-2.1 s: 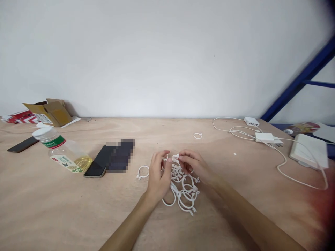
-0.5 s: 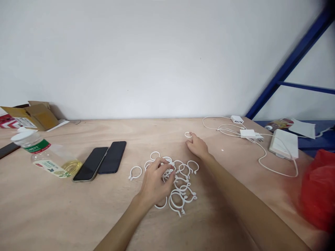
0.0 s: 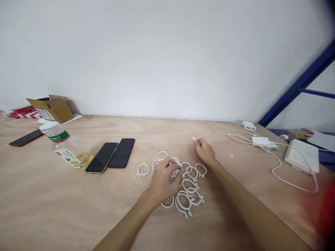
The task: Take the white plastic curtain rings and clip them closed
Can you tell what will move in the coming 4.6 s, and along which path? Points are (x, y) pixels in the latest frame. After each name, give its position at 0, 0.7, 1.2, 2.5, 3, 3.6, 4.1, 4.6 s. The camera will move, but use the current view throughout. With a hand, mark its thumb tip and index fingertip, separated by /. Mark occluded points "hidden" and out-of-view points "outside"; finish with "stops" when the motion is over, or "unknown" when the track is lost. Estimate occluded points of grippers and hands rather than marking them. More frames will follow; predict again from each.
white plastic curtain ring: (196, 141) (185, 166) (190, 169) hidden hidden hidden hidden hidden
left hand: (182, 171)/(186, 170) (181, 161)/(179, 173) (185, 166)/(179, 177) (133, 149)/(131, 142) (132, 152)/(128, 144) (132, 148)/(123, 138) (132, 148)/(123, 140) (133, 147)/(123, 142)
right hand: (196, 140)/(195, 143) (190, 160)/(185, 167) (186, 169)/(188, 177) (180, 176)/(176, 172) (185, 169)/(182, 168) (187, 168)/(183, 166) (189, 165)/(186, 162) (192, 165)/(188, 161)

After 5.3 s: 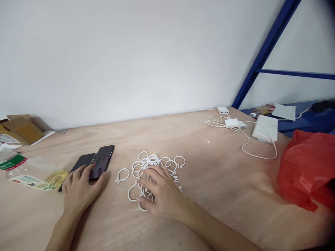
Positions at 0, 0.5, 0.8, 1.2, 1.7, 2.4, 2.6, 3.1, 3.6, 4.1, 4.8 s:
pile of white curtain rings: (150, 174) (150, 174) (150, 174) (150, 174) (150, 174) (150, 174) (150, 174) (150, 174) (150, 174) (153, 179) (157, 177)
left hand: (104, 172)/(95, 165) (94, 163)/(95, 157) (97, 161)/(87, 158) (88, 165)/(92, 161) (90, 176)/(95, 169) (92, 174)/(96, 166) (92, 174)/(97, 166) (93, 173)/(96, 166) (93, 173)/(94, 165) (148, 195)/(143, 162) unknown
right hand: (139, 201)/(136, 185) (144, 188)/(142, 177) (146, 184)/(143, 174) (147, 182)/(144, 172) (147, 181)/(144, 171) (147, 181)/(145, 172) (147, 181)/(144, 171) (148, 181)/(145, 171) (148, 179)/(145, 169) (162, 167)/(164, 151) (169, 196)/(167, 164)

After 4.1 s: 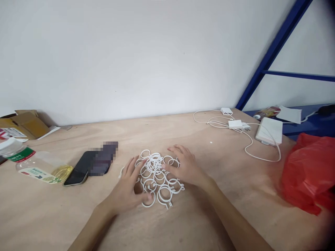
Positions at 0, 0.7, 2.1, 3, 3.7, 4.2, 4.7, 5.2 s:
pile of white curtain rings: (156, 176) (160, 175) (181, 139) (178, 139) stops
white plastic curtain ring: hidden hidden (151, 152) (156, 166) (156, 166) (145, 159) (134, 154) (135, 139)
white plastic curtain ring: hidden hidden (170, 148) (170, 148) (170, 148) (170, 148) (168, 149) (153, 160)
right hand: (165, 166)/(167, 150) (171, 194)/(170, 163) (187, 151)/(186, 148) (157, 156)/(155, 160) (156, 156)/(154, 159) (160, 161)/(161, 152) (161, 161)/(162, 154) (156, 162)/(153, 156)

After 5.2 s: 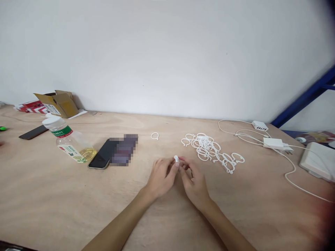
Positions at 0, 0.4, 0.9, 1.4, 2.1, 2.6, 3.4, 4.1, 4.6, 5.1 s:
white plastic curtain ring: (176, 162) (177, 161) (178, 169) (177, 169) (159, 152) (168, 139) stops
white plastic curtain ring: hidden hidden hidden hidden (204, 154) (180, 162) (181, 169) (163, 156) (162, 145) (162, 145)
white plastic curtain ring: hidden hidden hidden hidden hidden (208, 160) (208, 160) (207, 160) (180, 159) (183, 168)
left hand: (178, 164)/(180, 163) (182, 163)/(183, 157) (184, 172)/(183, 166) (183, 172)/(185, 167) (162, 159)/(164, 150) (176, 163)/(176, 153) (184, 173)/(184, 171) (163, 159)/(161, 148) (176, 160)/(176, 155) (182, 173)/(181, 161)
right hand: (181, 166)/(178, 158) (177, 168)/(179, 159) (183, 161)/(178, 162) (183, 162)/(179, 167) (204, 159)/(203, 158) (188, 162)/(183, 161) (184, 162)/(180, 164) (202, 162)/(203, 164) (183, 165)/(179, 166) (184, 161)/(179, 160)

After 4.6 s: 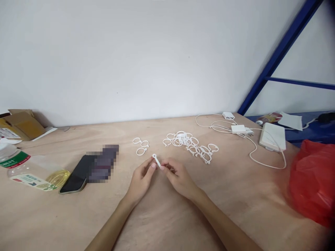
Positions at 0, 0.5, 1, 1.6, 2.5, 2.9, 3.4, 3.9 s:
white plastic curtain ring: (157, 162) (160, 170) (160, 171) (143, 163) stops
white plastic curtain ring: hidden hidden hidden (194, 149) (161, 172) (159, 170) (144, 160) (142, 161)
white plastic curtain ring: hidden hidden hidden hidden (194, 151) (194, 151) (195, 151) (167, 166)
left hand: (155, 163)/(157, 158) (162, 175)/(162, 162) (163, 175)/(165, 165) (148, 165)/(148, 157) (163, 175)/(164, 171) (161, 174)/(161, 167) (146, 164)/(141, 150) (165, 179)/(163, 159)
right hand: (162, 166)/(159, 169) (162, 163)/(158, 162) (163, 163)/(160, 166) (193, 149)/(191, 148) (164, 162)/(161, 166) (168, 160)/(165, 163) (195, 157)/(192, 152) (167, 163)/(166, 165)

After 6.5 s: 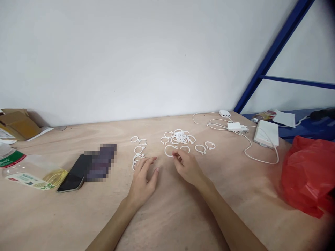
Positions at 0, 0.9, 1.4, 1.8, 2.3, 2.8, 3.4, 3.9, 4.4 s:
white plastic curtain ring: (170, 151) (159, 168) (152, 168) (146, 160) stops
white plastic curtain ring: (185, 149) (185, 149) (184, 151) (186, 151) (159, 167) (160, 170) (151, 166) (146, 158) (145, 158)
white plastic curtain ring: (200, 149) (200, 149) (200, 149) (200, 149) (200, 149) (200, 149) (200, 149) (189, 149) (160, 165)
left hand: (156, 168)/(158, 158) (161, 174)/(159, 158) (155, 173)/(158, 164) (143, 165)/(148, 156) (163, 174)/(159, 160) (164, 174)/(164, 167) (154, 169)/(153, 160) (149, 165)/(150, 154) (161, 174)/(159, 159)
right hand: (176, 156)/(171, 157) (162, 161)/(157, 164) (182, 153)/(177, 149) (189, 155)/(183, 154) (158, 165)/(160, 175) (160, 162)/(156, 164) (185, 150)/(182, 147) (190, 153)/(186, 151) (165, 168)/(159, 168)

